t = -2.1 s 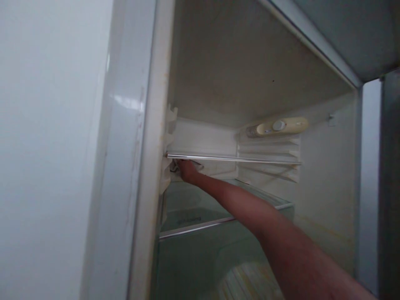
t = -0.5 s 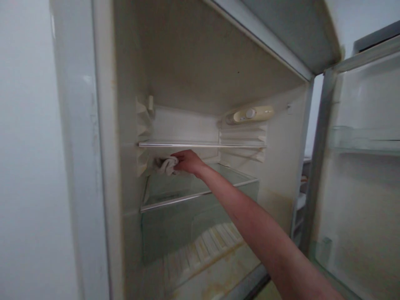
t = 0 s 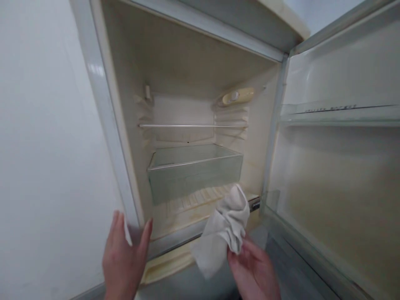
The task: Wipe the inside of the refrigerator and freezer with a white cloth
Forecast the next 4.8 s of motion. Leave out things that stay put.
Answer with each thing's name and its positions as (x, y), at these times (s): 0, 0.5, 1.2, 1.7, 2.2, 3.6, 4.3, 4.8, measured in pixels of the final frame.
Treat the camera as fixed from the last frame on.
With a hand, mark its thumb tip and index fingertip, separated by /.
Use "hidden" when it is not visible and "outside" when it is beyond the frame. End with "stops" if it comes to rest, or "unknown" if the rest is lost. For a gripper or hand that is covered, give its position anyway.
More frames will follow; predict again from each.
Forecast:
white cloth: (224, 228) (269, 239) (283, 243) (285, 222) (288, 197) hidden (259, 214) (238, 208)
clear greenish plastic fridge drawer: (195, 173) (195, 173) (198, 175) (204, 193) (204, 202) hidden (215, 171) (202, 185)
left hand: (150, 224)/(135, 221) (195, 191)/(194, 189) (196, 180)/(198, 183) (207, 203)/(208, 202) (215, 212)/(211, 211) unknown
right hand: (236, 239)/(233, 225) (284, 245)/(275, 240) (289, 270)/(289, 248) unknown

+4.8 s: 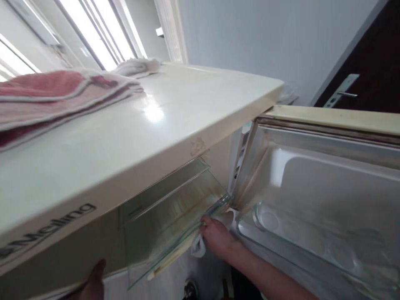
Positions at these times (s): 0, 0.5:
white cloth: (199, 244) (196, 256)
clear greenish plastic fridge drawer: (172, 229) (175, 220)
right hand: (206, 234)/(201, 234) (210, 247)/(202, 248)

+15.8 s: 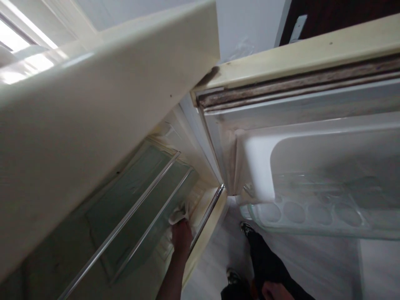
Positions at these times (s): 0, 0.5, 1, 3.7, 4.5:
white cloth: (179, 217) (181, 223) (168, 253) outside outside
left hand: (188, 223)/(188, 221) (196, 214)/(197, 205) (182, 253)/(185, 240) unknown

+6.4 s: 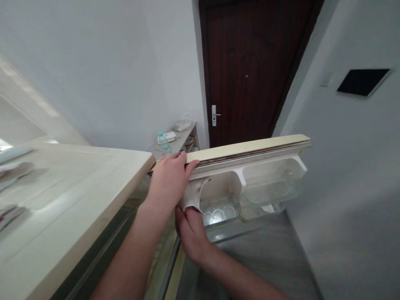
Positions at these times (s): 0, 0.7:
white cloth: (191, 197) (197, 181)
right hand: (177, 206)/(172, 220) (191, 190)/(184, 188)

